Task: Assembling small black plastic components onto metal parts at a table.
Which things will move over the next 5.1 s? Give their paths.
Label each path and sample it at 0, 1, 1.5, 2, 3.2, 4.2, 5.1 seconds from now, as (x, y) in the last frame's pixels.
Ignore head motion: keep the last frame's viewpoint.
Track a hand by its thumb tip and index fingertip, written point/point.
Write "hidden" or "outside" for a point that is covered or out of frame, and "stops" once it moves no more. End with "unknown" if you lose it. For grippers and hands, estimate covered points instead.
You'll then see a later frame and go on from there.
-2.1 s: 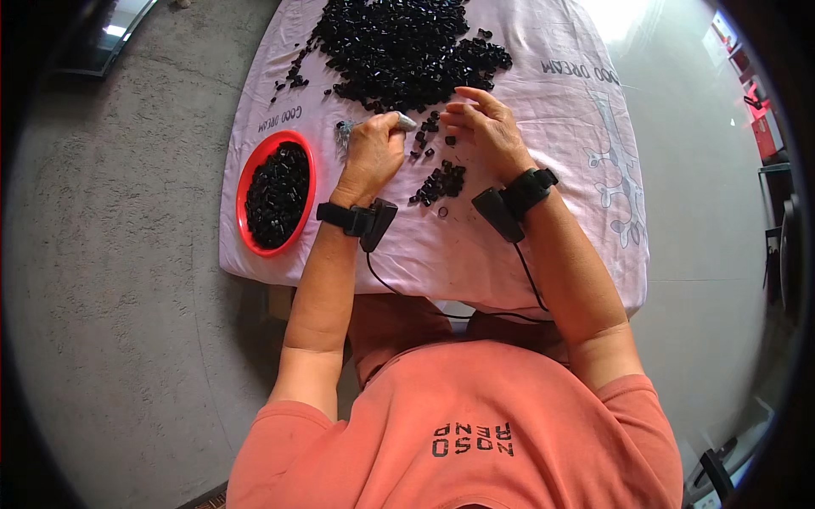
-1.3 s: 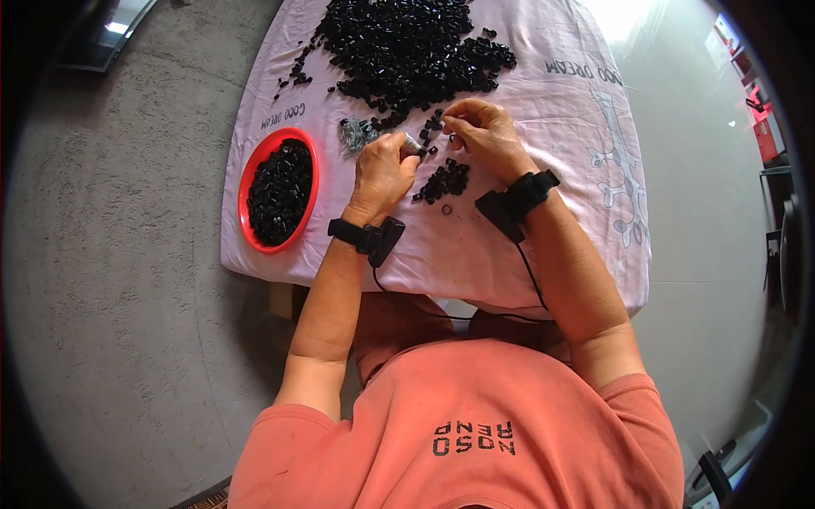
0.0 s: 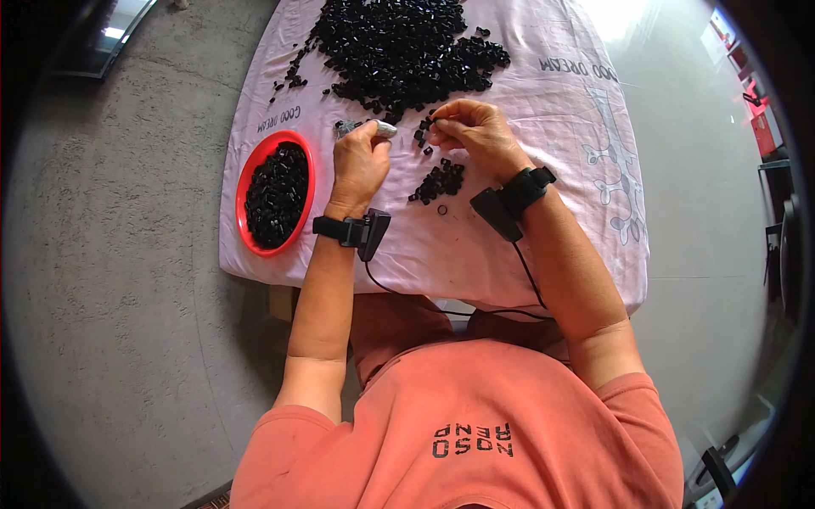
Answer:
left hand: (383, 140)/(387, 133) (416, 119)/(421, 118) (421, 119)/(424, 120) (429, 115)/(428, 117) (420, 124)/(421, 113) (422, 114)/(424, 112) (421, 117)/(423, 114)
right hand: (437, 121)/(431, 119) (429, 131)/(423, 128) (429, 131)/(422, 130) (440, 119)/(432, 122) (452, 108)/(445, 109) (436, 126)/(430, 128) (433, 127)/(429, 133)

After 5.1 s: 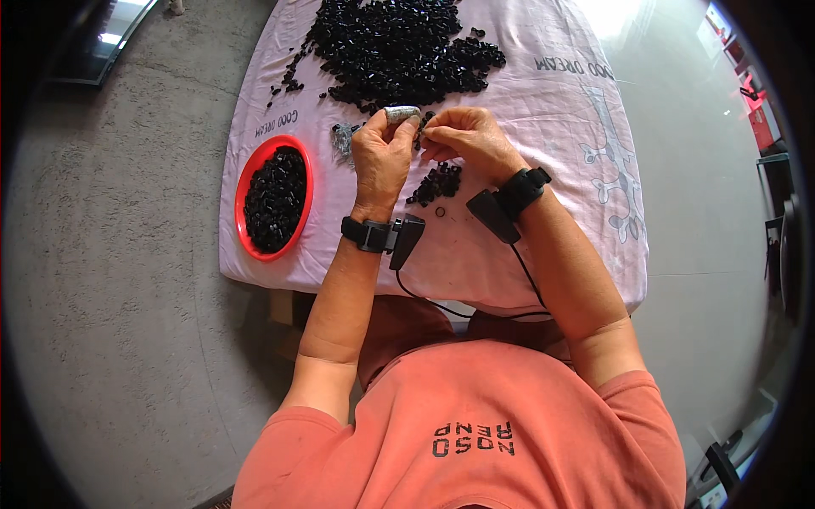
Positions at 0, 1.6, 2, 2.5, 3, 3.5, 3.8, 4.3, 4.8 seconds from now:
left hand: (414, 118)/(416, 115) (411, 124)/(413, 118) (409, 128)/(410, 120) (416, 135)/(415, 122) (422, 143)/(417, 121) (417, 143)/(416, 129) (398, 135)/(396, 123) (293, 162)/(286, 155) (407, 131)/(407, 120)
right hand: (427, 127)/(422, 133) (425, 133)/(417, 128) (423, 134)/(421, 127) (424, 133)/(422, 124) (430, 131)/(420, 120) (426, 127)/(413, 127) (429, 121)/(414, 121) (459, 102)/(448, 96) (448, 114)/(435, 101)

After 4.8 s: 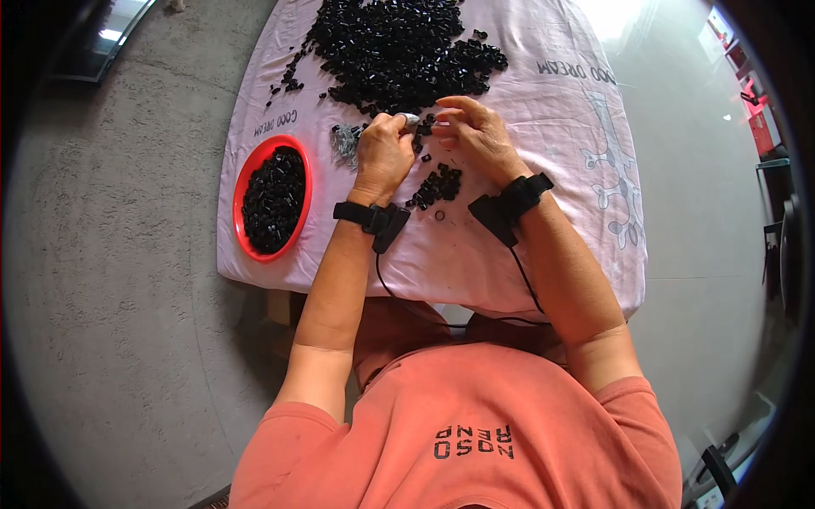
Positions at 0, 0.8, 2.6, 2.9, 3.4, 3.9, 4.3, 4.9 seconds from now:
left hand: (408, 133)/(407, 122) (404, 150)/(405, 142) (408, 140)/(407, 127) (410, 141)/(411, 125) (409, 141)/(413, 124) (412, 143)/(413, 127) (392, 137)/(394, 129) (412, 134)/(413, 131)
right hand: (449, 116)/(436, 104) (434, 159)/(430, 150) (426, 146)/(419, 143) (426, 145)/(419, 143) (425, 148)/(420, 145) (425, 150)/(422, 150) (430, 134)/(424, 137) (428, 133)/(420, 136)

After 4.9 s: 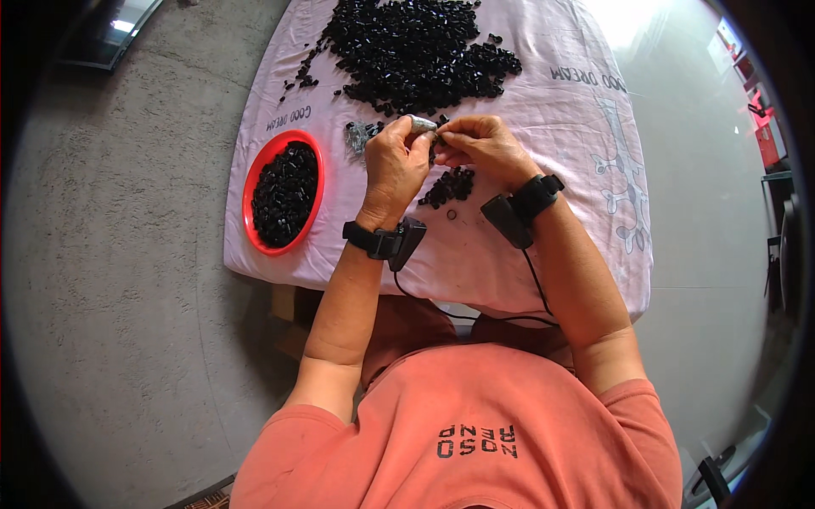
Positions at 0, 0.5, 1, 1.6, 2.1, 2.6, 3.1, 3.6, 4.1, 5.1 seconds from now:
small black plastic clip piece: hidden hidden (430, 156) (436, 156) (433, 147) (420, 134) hidden hidden hidden (429, 140)
left hand: (427, 133)/(428, 130) (429, 133)/(431, 131) (411, 148)/(412, 145) (428, 151)/(423, 146) (427, 151)/(422, 145) (420, 138)/(421, 125) (422, 127)/(422, 122) (422, 127)/(422, 122) (408, 128)/(411, 120) (422, 138)/(423, 137)
right hand: (442, 133)/(434, 136) (442, 132)/(435, 138) (460, 109)/(454, 115) (462, 109)/(457, 115) (459, 111)/(452, 118) (442, 132)/(440, 140) (436, 137)/(434, 145) (435, 137)/(434, 145) (437, 134)/(436, 143) (432, 142)/(432, 150)

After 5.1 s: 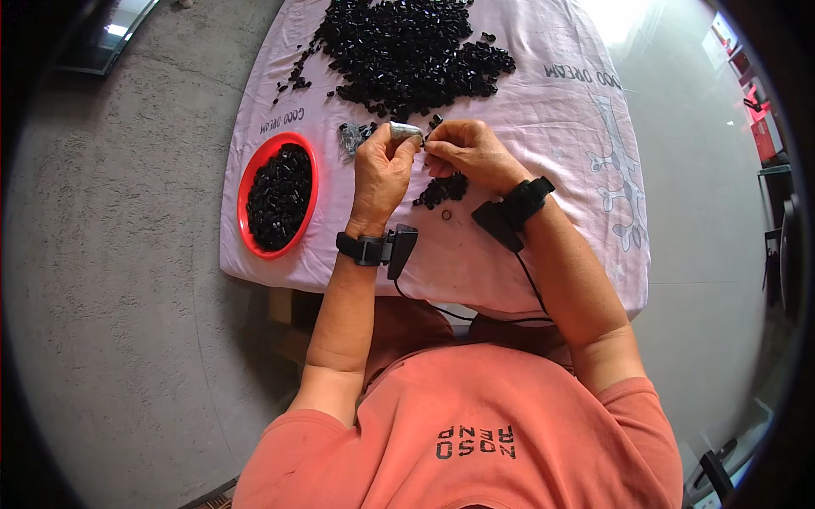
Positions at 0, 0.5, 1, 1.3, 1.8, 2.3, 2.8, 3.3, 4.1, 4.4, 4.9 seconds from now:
right hand: (426, 143)/(426, 150) (430, 138)/(426, 145) (432, 138)/(428, 140) (431, 140)/(428, 140) (430, 142)/(430, 137) (430, 138)/(433, 132) stops

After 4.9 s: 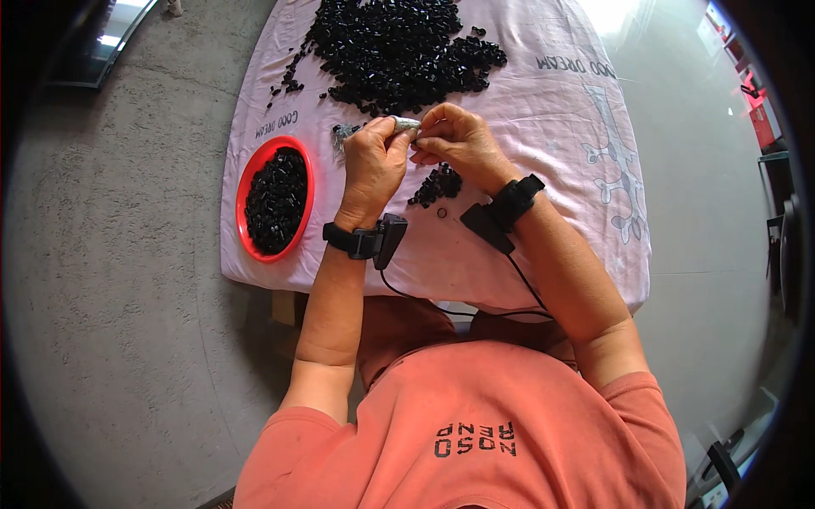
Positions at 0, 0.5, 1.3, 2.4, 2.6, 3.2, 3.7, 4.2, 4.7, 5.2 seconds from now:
left hand: (409, 131)/(408, 131) (413, 135)/(412, 128) (427, 137)/(429, 118) (360, 132)/(354, 128) (317, 151)/(311, 149) (381, 143)/(371, 140) (368, 129)/(371, 115) (371, 129)/(369, 121) (383, 135)/(387, 129) (397, 130)/(402, 137)
right hand: (419, 140)/(419, 129) (421, 139)/(421, 127) (435, 130)/(436, 119) (464, 111)/(459, 105) (461, 109)/(456, 104) (437, 128)/(433, 122) (435, 140)/(426, 126) (447, 190)/(431, 168) (453, 191)/(435, 170) (450, 181)/(431, 168)

